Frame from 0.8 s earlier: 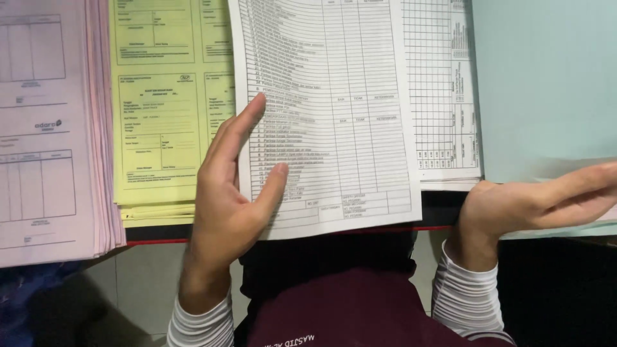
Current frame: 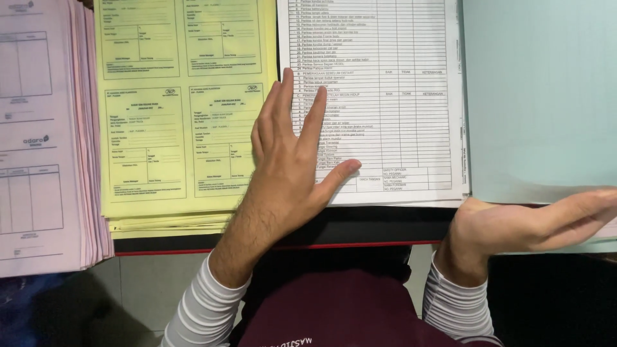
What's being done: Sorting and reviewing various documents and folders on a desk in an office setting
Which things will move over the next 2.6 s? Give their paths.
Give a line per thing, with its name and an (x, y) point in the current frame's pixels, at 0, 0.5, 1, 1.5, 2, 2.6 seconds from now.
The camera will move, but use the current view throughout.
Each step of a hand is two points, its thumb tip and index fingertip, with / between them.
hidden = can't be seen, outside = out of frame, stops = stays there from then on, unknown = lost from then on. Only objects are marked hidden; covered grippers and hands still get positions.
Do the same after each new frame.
bunch of light blue forms: (545, 96) (540, 101) (515, 93) (561, 101) (419, 82) (418, 104)
left hand: (359, 163)/(323, 88) (354, 156)/(324, 85) (354, 158)/(332, 89) (355, 162)/(334, 95) (334, 148)/(328, 108) (355, 166)/(341, 96)
right hand: (611, 202)/outside (597, 209)/outside (572, 174)/(546, 160) (610, 207)/(574, 207) (438, 182)/(439, 167) (390, 239)/(414, 203)

